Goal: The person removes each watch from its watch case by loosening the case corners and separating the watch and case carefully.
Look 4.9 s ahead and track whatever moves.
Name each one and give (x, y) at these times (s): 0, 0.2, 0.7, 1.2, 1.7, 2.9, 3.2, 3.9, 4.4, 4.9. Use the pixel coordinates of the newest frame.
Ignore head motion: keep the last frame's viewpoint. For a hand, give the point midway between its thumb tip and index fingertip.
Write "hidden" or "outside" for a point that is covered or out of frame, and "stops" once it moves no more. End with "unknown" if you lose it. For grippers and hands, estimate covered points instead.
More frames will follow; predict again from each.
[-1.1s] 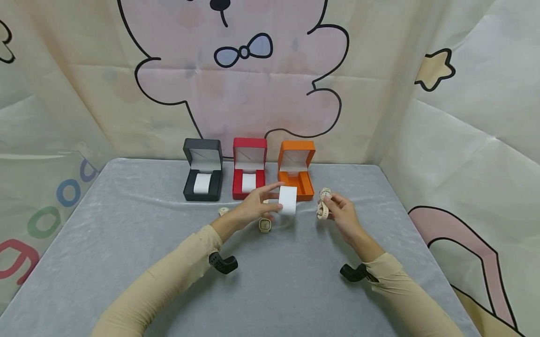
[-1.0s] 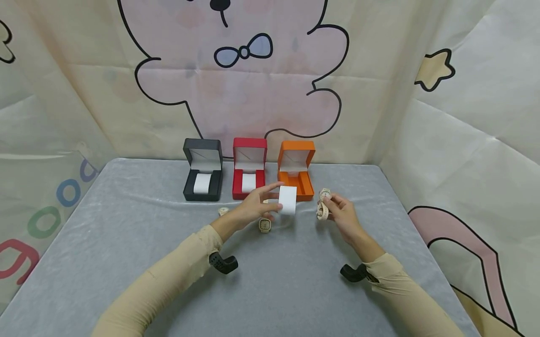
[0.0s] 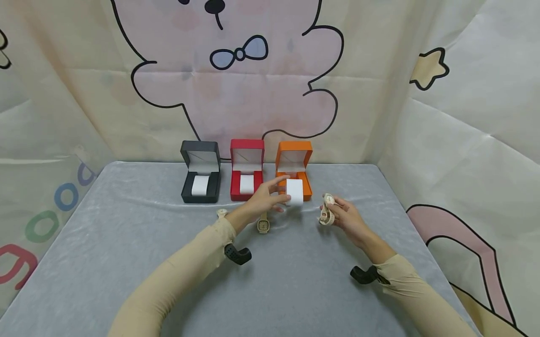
white watch cushion: (294, 192) (295, 192) (297, 193) (295, 191) (299, 187) (301, 183) stops
left hand: (295, 186) (296, 186) (296, 187) (296, 186) (300, 182) stops

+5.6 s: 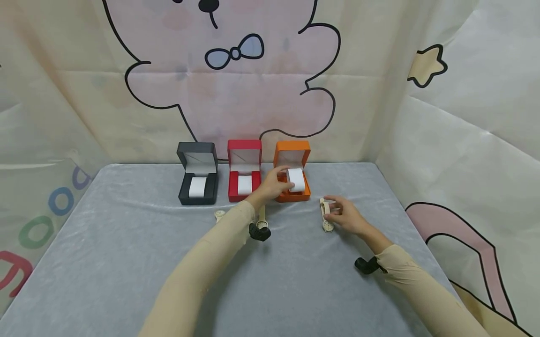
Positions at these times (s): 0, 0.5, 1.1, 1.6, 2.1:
right hand: (328, 207) (332, 204) (338, 197) (338, 197) (335, 194)

